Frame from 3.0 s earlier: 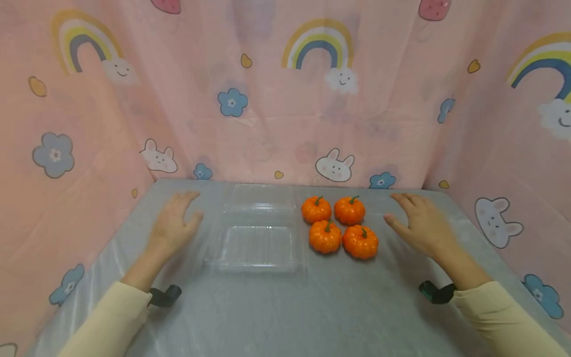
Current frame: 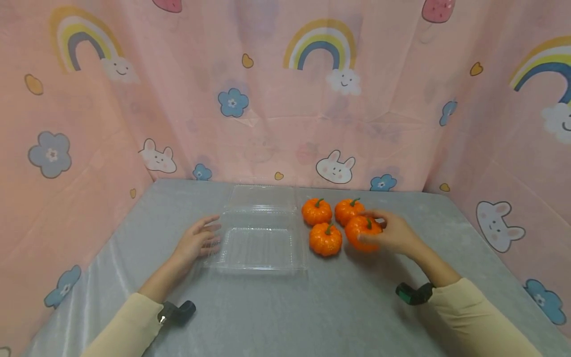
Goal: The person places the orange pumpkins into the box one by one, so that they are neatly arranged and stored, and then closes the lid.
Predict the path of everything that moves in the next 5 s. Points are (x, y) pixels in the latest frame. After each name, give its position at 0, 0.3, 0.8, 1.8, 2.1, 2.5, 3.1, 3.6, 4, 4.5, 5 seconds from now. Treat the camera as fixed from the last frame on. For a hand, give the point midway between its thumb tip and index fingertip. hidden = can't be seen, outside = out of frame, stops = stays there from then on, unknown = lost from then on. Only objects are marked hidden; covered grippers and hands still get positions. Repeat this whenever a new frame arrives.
small orange pumpkin: (363, 234) (358, 226) (342, 219) (303, 217) (288, 219) (272, 222) (252, 231) (241, 240) (238, 245) (234, 248) (233, 247)
right hand: (365, 224) (360, 216) (343, 210) (304, 210) (290, 212) (274, 216) (254, 226) (244, 234) (240, 239) (237, 242) (236, 242)

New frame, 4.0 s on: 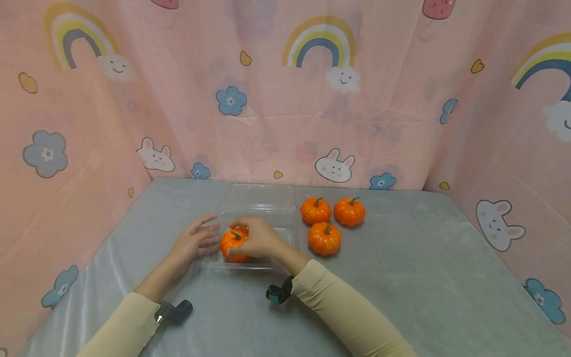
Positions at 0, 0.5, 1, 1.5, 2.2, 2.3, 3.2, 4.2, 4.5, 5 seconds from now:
right hand: (239, 239) (235, 242) (235, 242) (238, 236) (255, 235) (257, 235) (293, 225) (328, 228) (332, 230) (333, 232)

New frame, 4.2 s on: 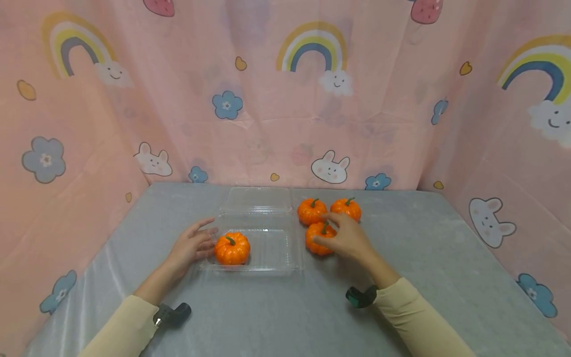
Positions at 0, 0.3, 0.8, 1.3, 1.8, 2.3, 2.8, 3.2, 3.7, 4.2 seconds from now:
small orange pumpkin: (321, 238) (321, 238) (322, 238) (323, 238) (323, 236) (318, 230) (304, 226) (290, 226) (275, 231) (267, 241)
right hand: (325, 228) (329, 230) (330, 232) (330, 234) (330, 231) (327, 225) (312, 221) (297, 221) (282, 227) (274, 236)

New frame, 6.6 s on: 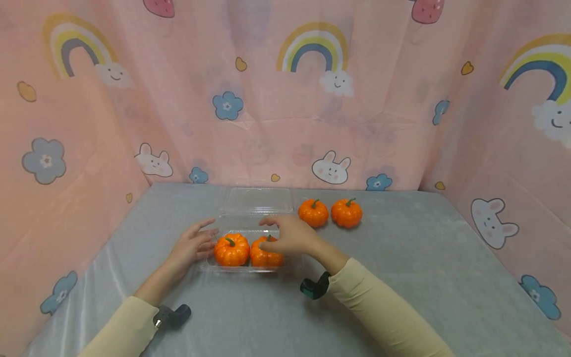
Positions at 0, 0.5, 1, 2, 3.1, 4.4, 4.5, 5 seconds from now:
right hand: (268, 235) (280, 216) (303, 196) (345, 185) (357, 201) (359, 205) stops

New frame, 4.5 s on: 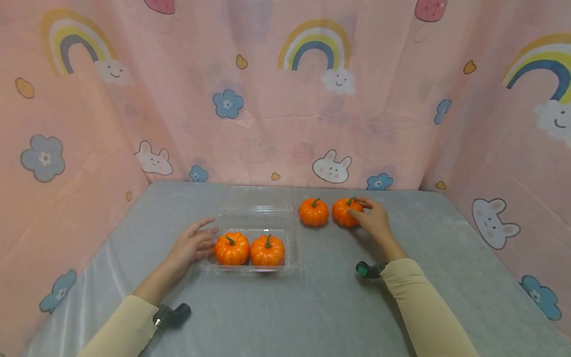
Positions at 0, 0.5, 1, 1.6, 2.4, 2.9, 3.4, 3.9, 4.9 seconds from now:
small orange pumpkin: (348, 212) (349, 209) (346, 200) (331, 193) (306, 193) (288, 200) (270, 204) (255, 207) (240, 215)
right hand: (360, 205) (362, 201) (358, 192) (341, 186) (316, 187) (297, 194) (278, 199) (261, 204) (248, 216)

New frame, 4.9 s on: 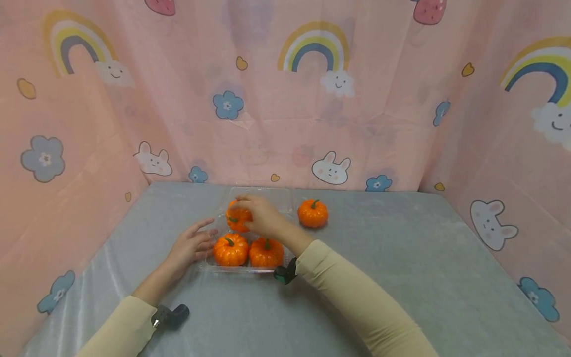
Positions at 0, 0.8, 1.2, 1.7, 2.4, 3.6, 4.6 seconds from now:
right hand: (248, 217) (245, 217) (247, 217) (245, 221) (244, 220) (277, 208) (313, 203)

